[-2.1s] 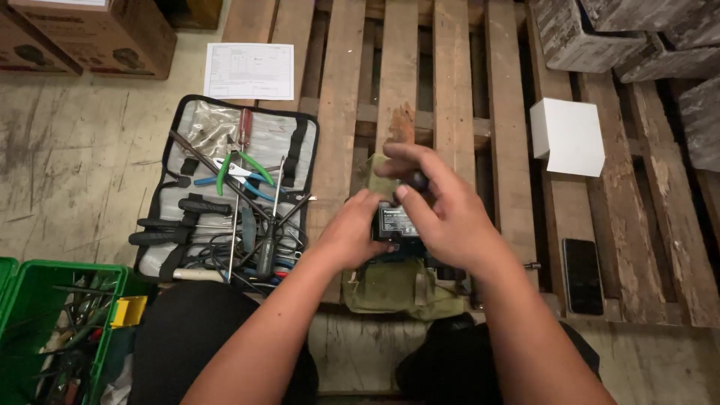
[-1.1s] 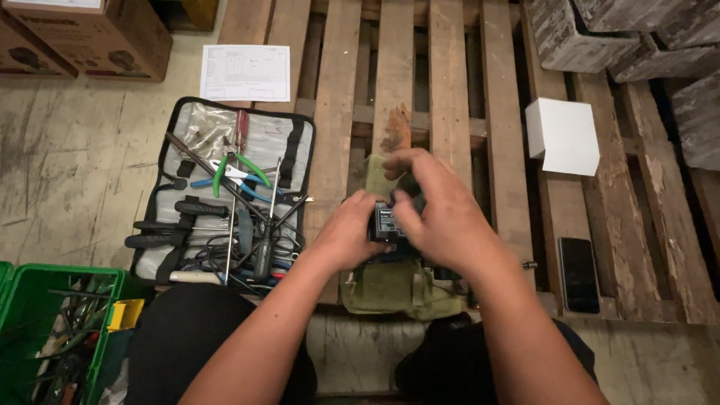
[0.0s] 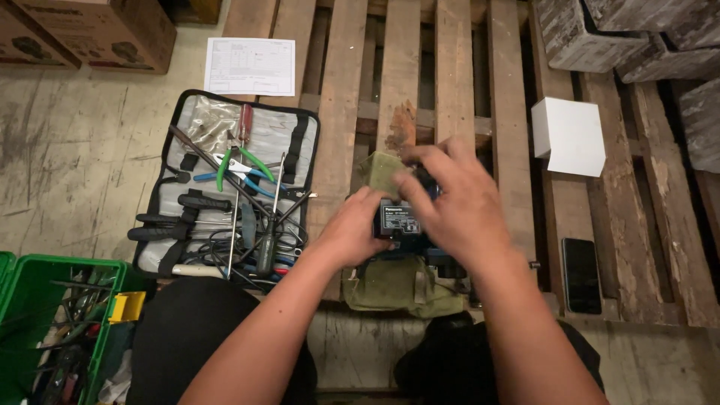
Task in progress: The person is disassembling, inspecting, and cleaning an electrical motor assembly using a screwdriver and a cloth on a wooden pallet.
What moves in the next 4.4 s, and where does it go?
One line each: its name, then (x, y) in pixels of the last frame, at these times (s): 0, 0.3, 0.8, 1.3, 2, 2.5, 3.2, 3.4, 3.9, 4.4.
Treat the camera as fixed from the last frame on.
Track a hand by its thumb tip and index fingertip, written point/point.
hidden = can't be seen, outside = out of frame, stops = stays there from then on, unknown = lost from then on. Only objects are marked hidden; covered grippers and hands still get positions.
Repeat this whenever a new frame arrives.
black-handled screwdriver: (422, 182) (416, 184) (414, 182) (415, 187) (471, 181) (487, 199) (504, 207) (508, 209) (553, 252) (598, 372)
black terminal box cover with label: (399, 220) (399, 220) (398, 220) (399, 220) (400, 219) (399, 219) (381, 185) (360, 170) (341, 190) (413, 320)
left hand: (391, 250)/(390, 200) (389, 249)/(387, 201) (389, 247)/(389, 201) (389, 250)/(388, 203) (394, 248)/(393, 202) (394, 249)/(391, 203) (383, 219)/(371, 169) (367, 203)/(349, 158) (348, 225)/(328, 177) (411, 349)/(402, 303)
right hand: (401, 179)/(403, 154) (413, 193)/(396, 146) (396, 190)/(397, 161) (400, 198)/(398, 166) (510, 165)/(515, 110) (551, 155)/(512, 118) (547, 161)/(516, 138) (545, 163)/(520, 141) (542, 199)/(535, 189) (590, 326)/(585, 306)

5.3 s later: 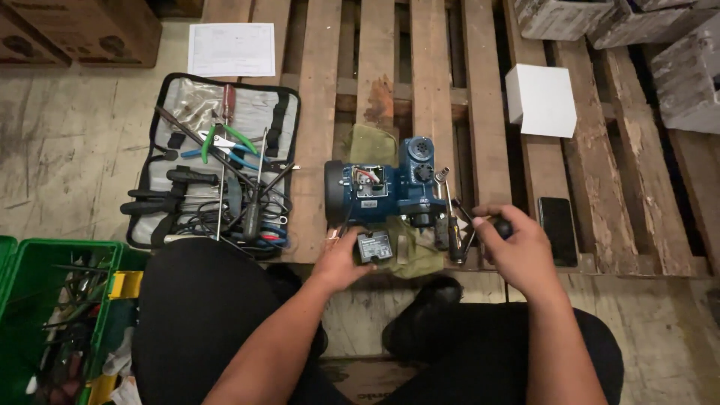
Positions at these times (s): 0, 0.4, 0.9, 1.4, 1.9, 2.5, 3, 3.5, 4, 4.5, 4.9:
black-handled screwdriver: (502, 239) (494, 241) (502, 237) (509, 239) (512, 232) (500, 214) (474, 206) (475, 239) (485, 252) (481, 239) (479, 237)
black terminal box cover with label: (375, 247) (375, 246) (382, 295) (272, 170) (304, 132) (314, 132) stops
blue electric pump motor: (386, 188) (386, 188) (386, 188) (386, 188) (386, 188) (386, 188) (386, 188) (392, 180) (393, 185) (395, 175) (398, 177)
left hand: (371, 270)/(365, 235) (372, 269)/(364, 231) (371, 330)/(373, 269) (275, 198)/(260, 154) (304, 150)/(290, 118) (310, 148)/(302, 119) (307, 142)/(300, 118) (325, 157)/(330, 176) (352, 149)/(340, 159) (359, 142)/(338, 152) (361, 145)/(364, 134)
right hand: (475, 225)/(476, 216) (469, 225)/(468, 215) (476, 221)/(480, 212) (484, 218)/(478, 213) (486, 211)/(482, 207) (473, 198)/(472, 194) (440, 193)/(454, 177) (414, 201)/(446, 194) (437, 209)/(452, 216) (434, 195)/(461, 204) (432, 190)/(458, 197)

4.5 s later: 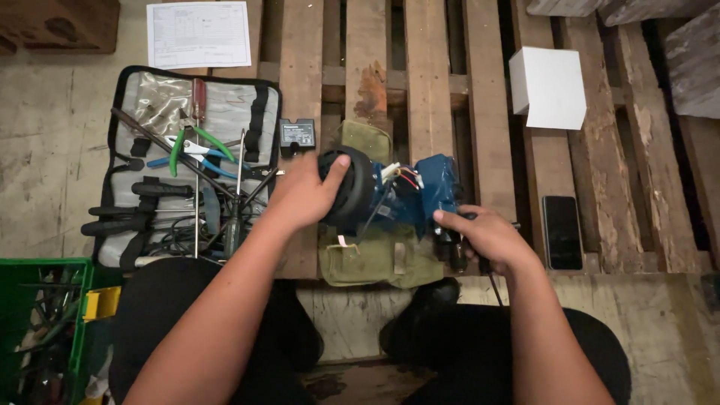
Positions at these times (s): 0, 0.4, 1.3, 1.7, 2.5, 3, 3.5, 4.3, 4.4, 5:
black-handled screwdriver: (485, 261) (484, 261) (504, 229) (592, 228) (598, 167) (514, 165) (503, 163) stops
blue electric pump motor: (389, 194) (393, 198) (405, 193) (409, 191) (429, 187) (432, 179) (428, 178) stops
left hand: (348, 159)/(324, 164) (350, 163)/(353, 146) (390, 207)/(369, 150) (393, 206)/(374, 151) (434, 198)/(409, 142) (437, 204)/(413, 141) stops
right hand: (434, 214)/(462, 218) (432, 212)/(460, 212) (479, 204)/(481, 205) (682, 206)/(655, 203) (711, 129)/(662, 144) (573, 130)/(560, 143) (560, 128)/(550, 143) (561, 127)/(551, 142) (560, 126)/(551, 142) (552, 130)/(549, 156)

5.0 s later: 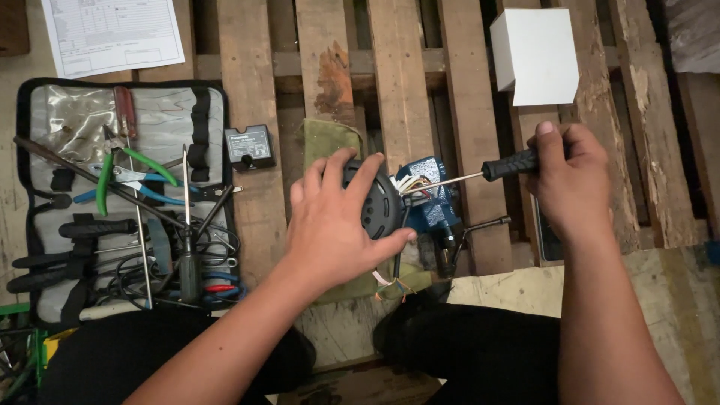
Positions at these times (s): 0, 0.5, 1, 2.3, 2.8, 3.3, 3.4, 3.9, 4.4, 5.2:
black-handled screwdriver: (487, 171) (489, 169) (487, 171) (500, 173) (488, 168) (482, 170) (486, 172) (474, 166) (465, 162) (445, 162)
blue electric pump motor: (399, 201) (403, 202) (401, 202) (406, 208) (398, 203) (395, 205) (395, 205) (391, 205) (387, 205) (376, 203)
left hand: (410, 233)/(379, 159) (405, 234)/(404, 196) (407, 232)/(397, 173) (416, 237)/(408, 175) (400, 234)/(390, 176) (394, 235)/(385, 178) (393, 233)/(386, 176) (384, 236)/(373, 182) (374, 240)/(365, 186) (361, 239)/(353, 193)
right hand: (545, 126)/(542, 157) (550, 128)/(543, 142) (562, 119)/(536, 150) (568, 130)/(568, 125) (545, 122)/(555, 154) (554, 125)/(554, 124) (573, 122)/(559, 139) (570, 95)/(539, 105) (557, 88)/(526, 106) (523, 88)/(513, 126)

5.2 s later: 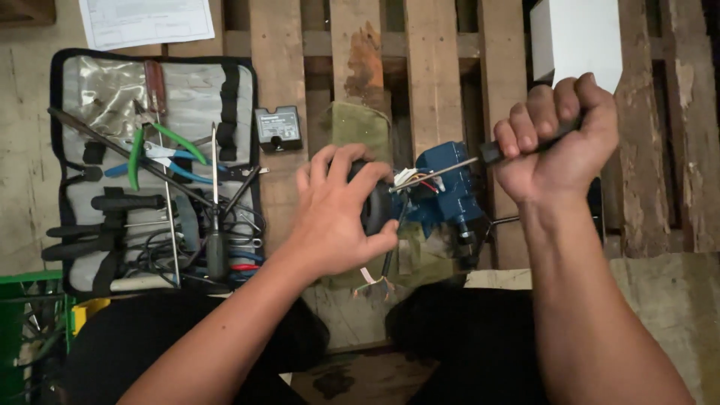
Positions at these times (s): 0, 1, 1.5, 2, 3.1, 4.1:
black-handled screwdriver: (487, 154) (487, 158) (491, 156) (492, 157) (604, 173) (421, 376)
blue electric pump motor: (411, 194) (409, 195) (410, 194) (410, 196) (416, 200) (417, 217)
left hand: (393, 228)/(388, 182) (390, 232)/(382, 183) (395, 229)/(388, 182) (397, 232)/(387, 177) (421, 232)/(409, 164) (432, 218)/(420, 149)
right hand: (581, 79)/(566, 120) (539, 138)/(556, 124) (542, 135)/(561, 110) (542, 139)/(559, 111) (704, 184)/(710, 198) (430, 401)/(423, 366)

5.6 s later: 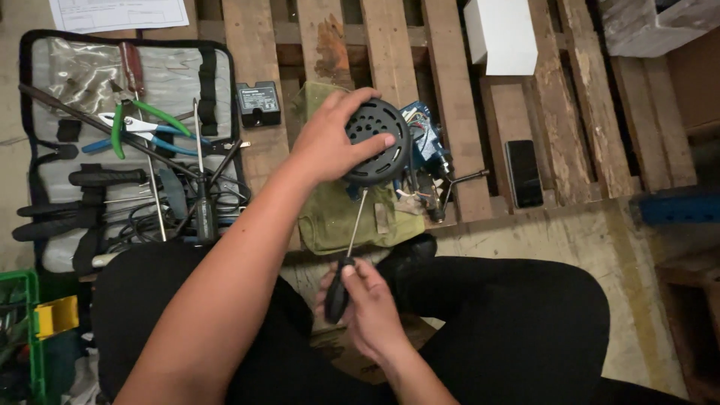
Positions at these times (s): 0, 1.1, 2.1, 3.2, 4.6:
black-handled screwdriver: (347, 261) (359, 263) (372, 264) (365, 264) (411, 44)
blue electric pump motor: (386, 144) (386, 145) (383, 146) (391, 143) (368, 141)
left hand: (392, 136)/(379, 94) (392, 138)/(379, 98) (391, 139)/(381, 97) (402, 184)/(371, 91) (361, 141)/(324, 141)
right hand: (346, 265)/(333, 267) (349, 255)/(348, 279) (370, 263)/(349, 244) (349, 269)/(365, 245) (426, 78)/(443, 40)

